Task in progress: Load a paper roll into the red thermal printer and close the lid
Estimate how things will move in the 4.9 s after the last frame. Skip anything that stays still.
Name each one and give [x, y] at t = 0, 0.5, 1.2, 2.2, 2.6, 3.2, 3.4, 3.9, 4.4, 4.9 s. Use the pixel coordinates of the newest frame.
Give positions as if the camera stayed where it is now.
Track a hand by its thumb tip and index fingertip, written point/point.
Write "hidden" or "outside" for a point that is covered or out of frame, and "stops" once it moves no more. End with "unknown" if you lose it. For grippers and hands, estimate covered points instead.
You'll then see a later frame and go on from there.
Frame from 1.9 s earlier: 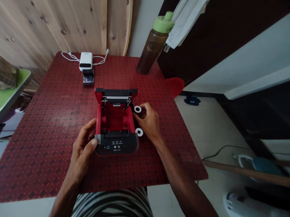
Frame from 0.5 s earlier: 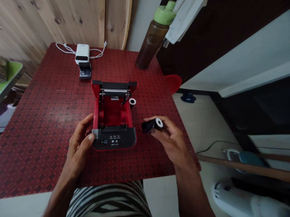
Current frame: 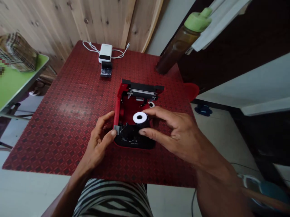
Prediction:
red and black thermal printer: [135, 113] [134, 112] [135, 115] [136, 116] [135, 119] [135, 120] [135, 121] [135, 122] [135, 121] [135, 116]
black paper roll with white end: [141, 121] [132, 117] [130, 116] [131, 119] hidden hidden hidden hidden [133, 118] [130, 116]
left hand: [116, 128]/[115, 113] [116, 128]/[116, 113] [116, 128]/[115, 113] [121, 84]/[126, 81] [123, 114]/[115, 101] [123, 116]/[119, 105] [116, 121]/[115, 110] [118, 126]/[116, 111] [117, 126]/[116, 110] [116, 127]/[115, 112]
right hand: [140, 127]/[137, 118] [132, 119]/[127, 119] [131, 115]/[125, 118] [142, 132]/[134, 137] [143, 131]/[137, 134] [138, 134]/[137, 135] [153, 140]/[154, 136] [149, 148]/[151, 134] [149, 148]/[151, 134] [138, 117]/[130, 119]

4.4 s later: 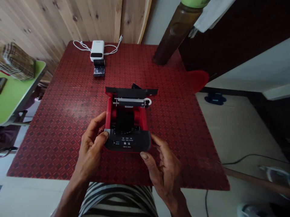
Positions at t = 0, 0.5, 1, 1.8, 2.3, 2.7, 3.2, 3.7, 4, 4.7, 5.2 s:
red and black thermal printer: [128, 122] [127, 117] [126, 116] [126, 118] [127, 119] [127, 119] [127, 114] [126, 116] stops
black paper roll with white end: [125, 119] [121, 117] [122, 116] [151, 131] stops
black paper roll with white end: [148, 102] [148, 102] [148, 102] [148, 102] [148, 102] [154, 102] [166, 146] [132, 117] [121, 118] [123, 115] [119, 121]
right hand: [143, 150]/[146, 135] [129, 118]/[121, 121] [125, 116]/[121, 117] [148, 133]/[146, 127] [163, 118]/[158, 112] [147, 106]/[149, 101] [160, 164]/[154, 135] [127, 128]/[128, 116] [126, 120]/[116, 118] [129, 116]/[121, 117] [129, 126]/[111, 123]

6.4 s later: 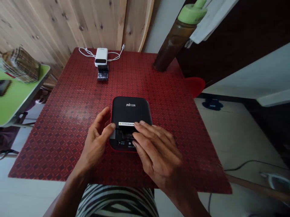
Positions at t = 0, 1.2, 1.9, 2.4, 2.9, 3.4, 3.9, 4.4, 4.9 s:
black paper roll with white end: [154, 131] [154, 131] [154, 131] [154, 131] [154, 131] [154, 131] [154, 131] [154, 133] [184, 130]
black paper roll with white end: hidden hidden [128, 118] [125, 112] [135, 110] [168, 103] [154, 108] stops
left hand: [116, 121]/[111, 107] [116, 127]/[113, 112] [114, 129]/[112, 113] [115, 131]/[112, 112] [114, 131]/[111, 113] [115, 128]/[112, 113] [112, 130]/[110, 116] stops
right hand: [137, 139]/[131, 136] [140, 148]/[160, 128] [148, 124]/[138, 117] [130, 114]/[120, 110] [141, 115]/[133, 110] [158, 105]/[166, 103] [148, 114]/[151, 109] [153, 135]/[151, 124] [165, 133]/[165, 122]

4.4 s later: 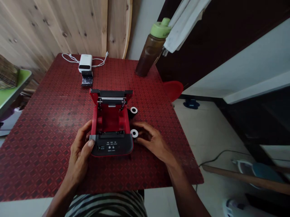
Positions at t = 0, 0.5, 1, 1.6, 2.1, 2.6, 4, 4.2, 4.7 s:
red and black thermal printer: [111, 125] [112, 123] [111, 123] [110, 124] [102, 117] [110, 123] [112, 127] [112, 127] [113, 124]
black paper roll with white end: [134, 134] [152, 130] [108, 122] [104, 118] [106, 120] hidden hidden hidden [110, 123]
left hand: [92, 136]/[92, 121] [93, 137]/[93, 122] [94, 137]/[94, 121] [93, 135]/[93, 121] [84, 98]/[88, 85] [96, 122]/[91, 109] [95, 133]/[93, 117] stops
right hand: [135, 137]/[132, 126] [141, 134]/[139, 124] [113, 123]/[104, 122] [113, 125]/[98, 124] [115, 129]/[106, 132] [120, 139]/[111, 137] [133, 149]/[135, 134] [133, 149]/[136, 133] [134, 135]/[130, 125]

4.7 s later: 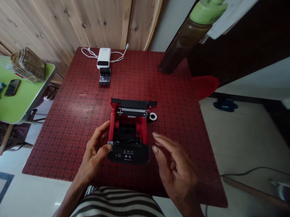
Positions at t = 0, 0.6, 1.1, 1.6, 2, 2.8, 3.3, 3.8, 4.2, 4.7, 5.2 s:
black paper roll with white end: [127, 131] [125, 127] [188, 147] [151, 141] stops
black paper roll with white end: [153, 117] [153, 117] [153, 117] [153, 117] [153, 117] [134, 133] [125, 124] [125, 128] [125, 128] hidden hidden
left hand: [112, 141]/[110, 122] [110, 140]/[110, 122] [110, 139]/[110, 121] [111, 139]/[110, 121] [110, 140]/[109, 121] [111, 141]/[111, 122] [110, 141]/[111, 122] [111, 141]/[111, 122] [102, 129]/[105, 111] [116, 124]/[115, 112] [116, 135]/[112, 116]
right hand: [152, 148]/[149, 138] [126, 127]/[120, 128] [175, 148]/[172, 136] [151, 146]/[145, 134] [160, 126]/[158, 117] [139, 133]/[131, 132] [131, 126]/[124, 123] [133, 130]/[117, 127] [130, 133]/[126, 140] [136, 155]/[124, 149] [136, 150]/[125, 150]

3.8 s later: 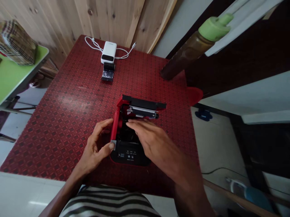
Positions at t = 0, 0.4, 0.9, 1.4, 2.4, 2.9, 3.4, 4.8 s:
black paper roll with white end: [129, 128] [130, 128] hidden hidden hidden [131, 128] [130, 127] [180, 120]
left hand: [115, 140]/[114, 121] [109, 127]/[112, 108] [125, 123]/[124, 111] [121, 135]/[117, 114] [117, 139]/[114, 120] [116, 139]/[115, 122] [113, 144]/[113, 122] [111, 144]/[111, 122]
right hand: [137, 131]/[121, 126] [134, 134]/[130, 140] [143, 157]/[129, 150] [141, 151]/[130, 150] [153, 156]/[153, 145] [153, 156]/[153, 147] [134, 129]/[126, 125] [172, 119]/[179, 118]

